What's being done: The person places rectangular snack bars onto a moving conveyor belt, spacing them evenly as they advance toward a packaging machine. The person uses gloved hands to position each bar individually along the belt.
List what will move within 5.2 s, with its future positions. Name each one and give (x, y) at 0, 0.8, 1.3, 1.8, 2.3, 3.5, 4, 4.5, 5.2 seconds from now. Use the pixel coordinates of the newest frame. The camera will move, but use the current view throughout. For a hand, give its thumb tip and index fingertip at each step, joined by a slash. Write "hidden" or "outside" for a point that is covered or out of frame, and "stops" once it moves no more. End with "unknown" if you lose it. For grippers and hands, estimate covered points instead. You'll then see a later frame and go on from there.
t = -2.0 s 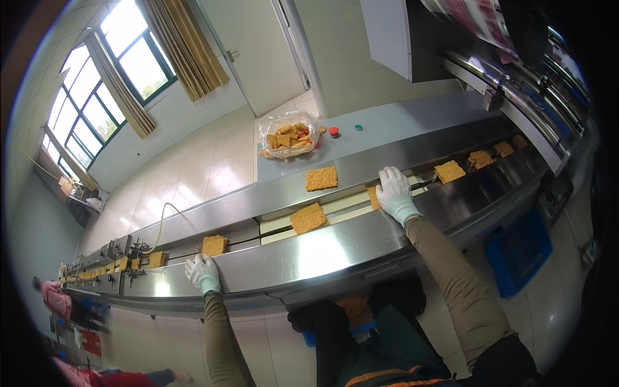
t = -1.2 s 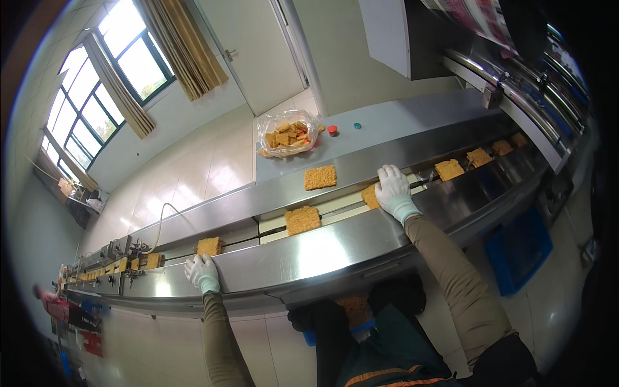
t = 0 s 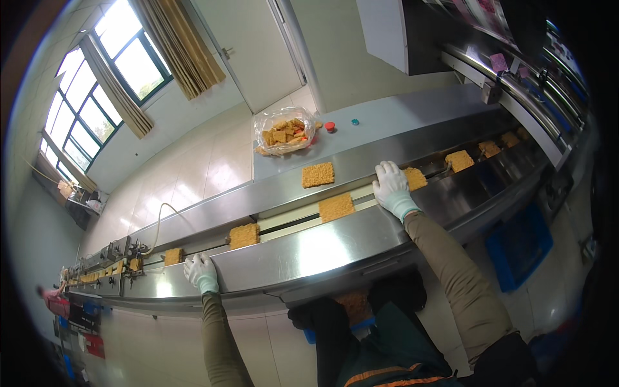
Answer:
right hand: (376, 181)/(379, 168) (376, 181)/(379, 168) (376, 181)/(379, 168) (376, 181)/(379, 168) (375, 181)/(379, 169) (375, 181)/(378, 169) (374, 182)/(379, 169) (417, 163)/(425, 152) (452, 152)/(459, 149)

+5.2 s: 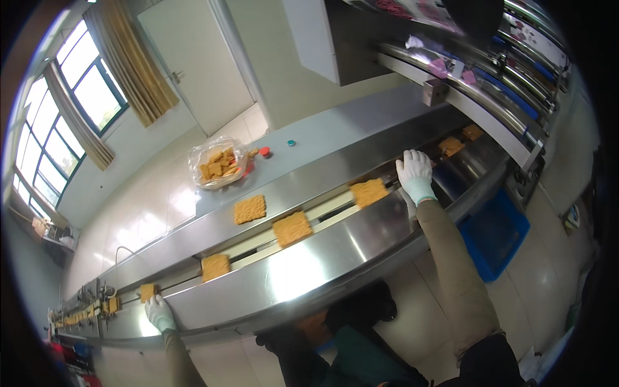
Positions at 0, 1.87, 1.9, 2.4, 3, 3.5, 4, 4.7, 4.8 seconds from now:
left hand: (157, 297)/(156, 298) (169, 293)/(161, 294) (169, 292)/(162, 293) (176, 268)/(166, 266) (162, 292)/(155, 291) (168, 294)/(160, 294) (164, 296)/(157, 296) (144, 307)/(134, 319) (140, 307)/(132, 321)
right hand: (396, 160)/(405, 156) (304, 252)/(305, 228) (304, 251)/(305, 228) (299, 240)/(306, 217) (309, 215)/(314, 196) (311, 210)/(319, 191) (312, 207)/(317, 189) (319, 206)/(321, 188) (320, 206)/(322, 188)

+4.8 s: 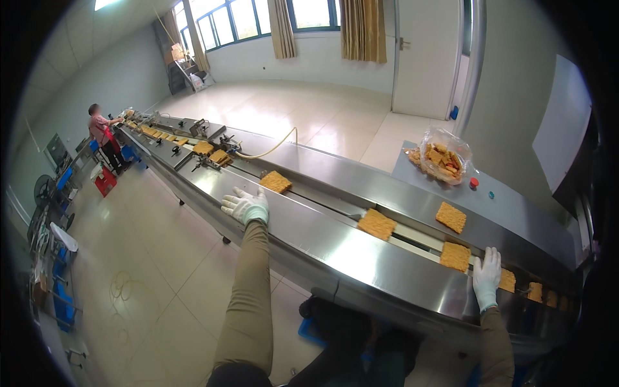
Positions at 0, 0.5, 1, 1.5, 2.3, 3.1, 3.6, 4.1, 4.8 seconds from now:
left hand: (259, 187)/(234, 188) (306, 191)/(292, 179) (328, 210)/(316, 198) (324, 208)/(311, 199) (322, 208)/(311, 203) (320, 207)/(305, 200) (320, 207)/(306, 202) (319, 207)/(306, 202) (313, 206)/(301, 201)

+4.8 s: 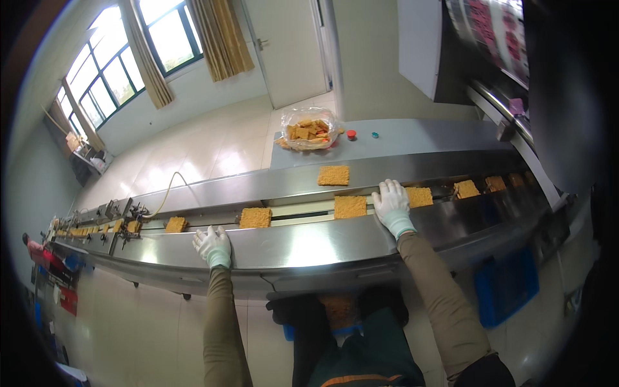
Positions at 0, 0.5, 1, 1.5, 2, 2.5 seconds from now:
left hand: (220, 228)/(210, 229) (220, 235)/(209, 232) (242, 235)/(231, 230) (230, 217)/(221, 218) (250, 231)/(243, 228) (248, 232)/(238, 227)
right hand: (375, 195)/(383, 184) (387, 216)/(396, 203) (396, 230)/(402, 213) (389, 226)/(394, 209) (403, 231)/(407, 213) (400, 228)/(404, 211)

